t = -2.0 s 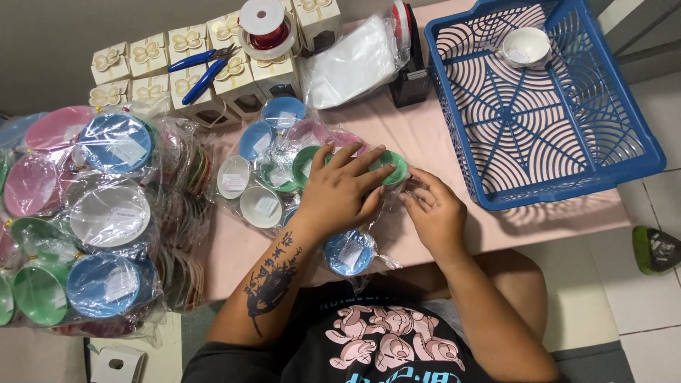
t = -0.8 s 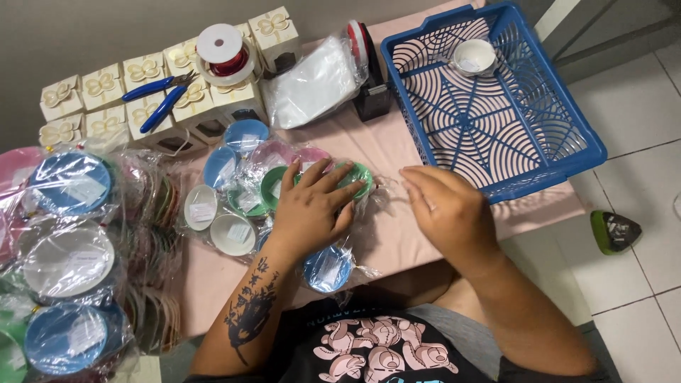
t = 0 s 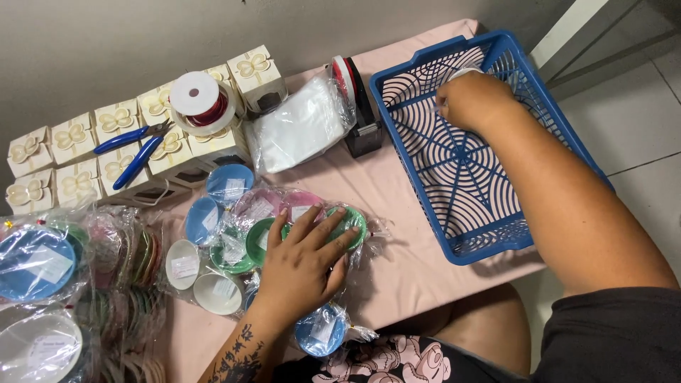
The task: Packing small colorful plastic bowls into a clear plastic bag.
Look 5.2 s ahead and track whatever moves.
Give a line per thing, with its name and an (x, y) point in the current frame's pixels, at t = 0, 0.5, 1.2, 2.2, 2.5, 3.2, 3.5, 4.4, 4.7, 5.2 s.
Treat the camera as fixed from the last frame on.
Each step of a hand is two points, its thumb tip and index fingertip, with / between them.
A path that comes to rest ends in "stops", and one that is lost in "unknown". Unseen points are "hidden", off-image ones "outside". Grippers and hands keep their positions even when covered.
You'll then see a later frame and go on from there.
small white wrapped bowl: (465, 77) (460, 129) (398, 309) (362, 352) (341, 361) (358, 344) (363, 352) outside (329, 352) (318, 336)
clear bag of small colorful bowls: (261, 250) (267, 260) (261, 284) (256, 281) (252, 277) (253, 279) (255, 275) (251, 277) (249, 280) (249, 283)
left hand: (342, 258)/(354, 227) (345, 260)/(359, 234) (341, 336)/(323, 329) (315, 340)/(313, 347) (315, 341)/(312, 334) (311, 340)/(310, 340) (322, 340)/(310, 344) (309, 349)/(309, 348) (312, 354)/(309, 357) (322, 356)/(310, 365)
right hand: (445, 111)/(443, 105) (475, 153)/(479, 155) (434, 298)/(430, 294) (390, 360)/(385, 361) (376, 374)/(358, 376) (385, 353)/(378, 356) (391, 363)/(380, 363) outside (344, 376)/(344, 369) (337, 358)/(331, 360)

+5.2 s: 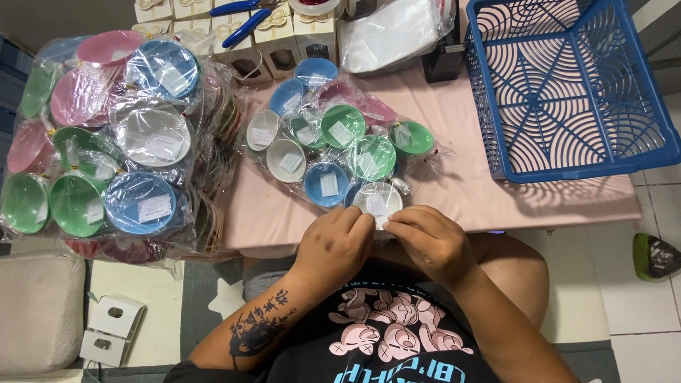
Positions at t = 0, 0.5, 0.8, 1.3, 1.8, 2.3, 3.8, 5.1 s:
small white wrapped bowl: (378, 203) (373, 198) (361, 192) hidden hidden hidden (392, 196) (398, 200)
clear bag of small colorful bowls: (332, 140) (333, 141) (334, 141) (336, 142) (340, 146) (340, 147) (342, 156) (343, 157)
left hand: (376, 223)/(363, 228) (382, 217)/(370, 222) (390, 219)/(375, 222) (391, 209)/(389, 184) (390, 182)/(400, 146) (400, 173)/(403, 126) (370, 162)/(342, 113) (397, 224)/(416, 167)
right hand: (391, 225)/(385, 225) (392, 219)/(395, 209) (386, 216)/(386, 211) (386, 225)/(384, 224) (451, 182)/(461, 160) (437, 157)/(435, 144) (453, 141)/(457, 116) (419, 205)/(417, 209)

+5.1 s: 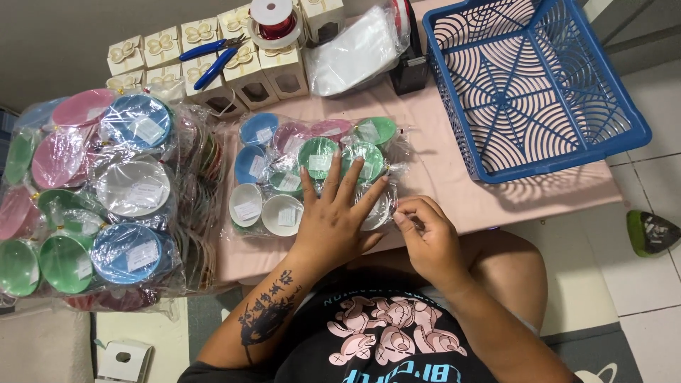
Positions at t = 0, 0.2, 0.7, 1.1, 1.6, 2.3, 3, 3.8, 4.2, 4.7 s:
small white wrapped bowl: (376, 210) hidden hidden hidden hidden (358, 205) (358, 210) (355, 215) stops
left hand: (379, 233)/(386, 176) (384, 228)/(394, 180) (377, 224)/(396, 183) (377, 224)/(396, 183) (378, 217)/(394, 175) (337, 192)/(311, 145) (360, 187)/(356, 148) (372, 181)/(368, 143) stops
right hand: (394, 213)/(393, 217) (398, 213)/(393, 218) (399, 210)/(401, 203) (381, 223)/(389, 214) (391, 220)/(395, 197) (384, 206)/(378, 201) (396, 191)/(412, 165) (388, 186)/(412, 150) (379, 183)/(372, 168) (390, 156)/(385, 136)

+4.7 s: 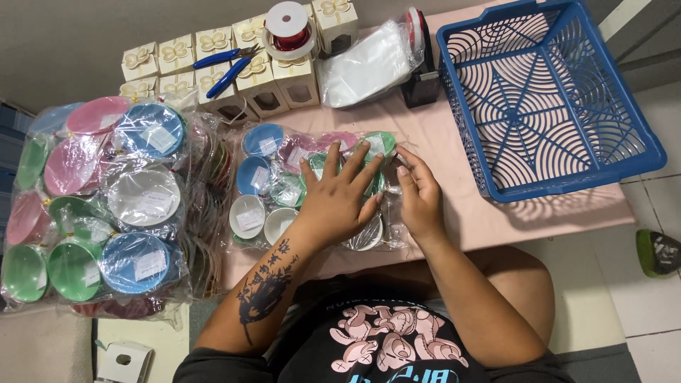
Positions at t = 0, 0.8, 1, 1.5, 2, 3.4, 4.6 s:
small white wrapped bowl: (362, 230) (356, 226) (358, 226) (359, 229) (363, 230) (367, 229) (335, 237)
clear bag of small colorful bowls: (316, 187) (313, 188) (315, 188) (315, 192) (319, 193) (316, 190) (346, 187)
left hand: (378, 196)/(378, 158) (383, 173)/(379, 142) (384, 175)/(380, 143) (391, 188)/(382, 146) (391, 198)/(379, 152) (385, 197)/(384, 172) (404, 246)/(423, 214)
right hand: (400, 169)/(396, 148) (400, 177)/(387, 150) (382, 185)/(385, 151) (392, 188)/(387, 157) (392, 187)/(386, 160) (404, 172)/(399, 173) (422, 229)/(421, 220)

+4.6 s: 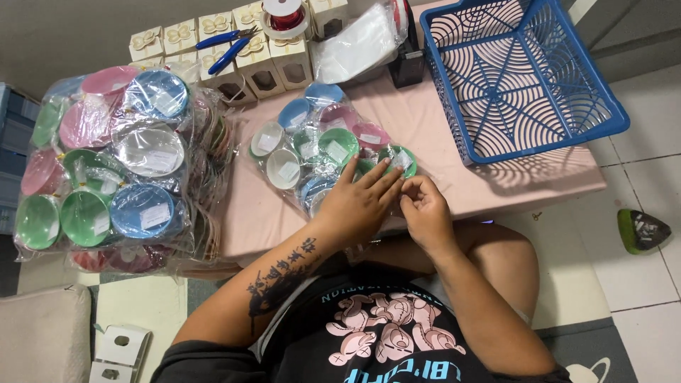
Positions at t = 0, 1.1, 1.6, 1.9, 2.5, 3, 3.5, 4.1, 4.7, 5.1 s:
small white wrapped bowl: (321, 202) (290, 202) (289, 200) (288, 202) (283, 198) (291, 196) stops
clear bag of small colorful bowls: (332, 154) (310, 154) (309, 150) (308, 152) (305, 148) (305, 149) (302, 150) stops
left hand: (384, 207)/(402, 176) (357, 215)/(364, 191) (348, 209)/(362, 188) (351, 204)/(363, 170) (341, 200)/(342, 191) (306, 243)/(325, 222) (323, 268)/(315, 250) (307, 232)/(311, 230) (304, 240)/(310, 242) (307, 233)/(301, 203)
right hand: (403, 197)/(402, 188) (364, 206)/(368, 207) (364, 216)/(367, 214) (357, 208)/(361, 209) (350, 203)/(354, 203) (351, 199)/(353, 198) (351, 197)/(353, 197) stops

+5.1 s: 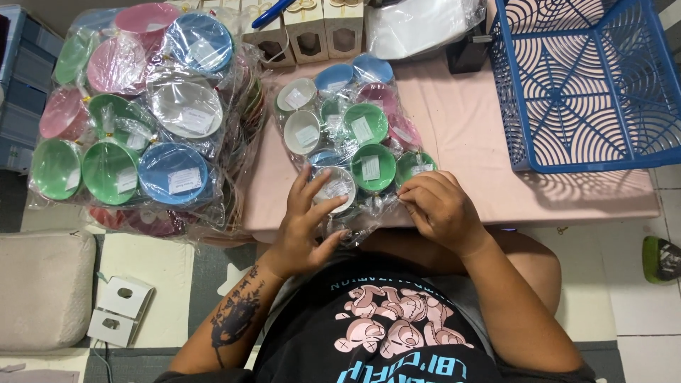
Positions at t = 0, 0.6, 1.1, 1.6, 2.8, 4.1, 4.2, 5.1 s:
small white wrapped bowl: (333, 189) (337, 189) (333, 184) (329, 180) (327, 180) (327, 176) stops
left hand: (349, 231)/(349, 198) (332, 236)/(355, 173) (328, 219)/(364, 172) (331, 208)/(336, 209) (347, 215)/(352, 208) (371, 202)/(371, 197) (379, 209)/(373, 193) (381, 201)/(383, 203)

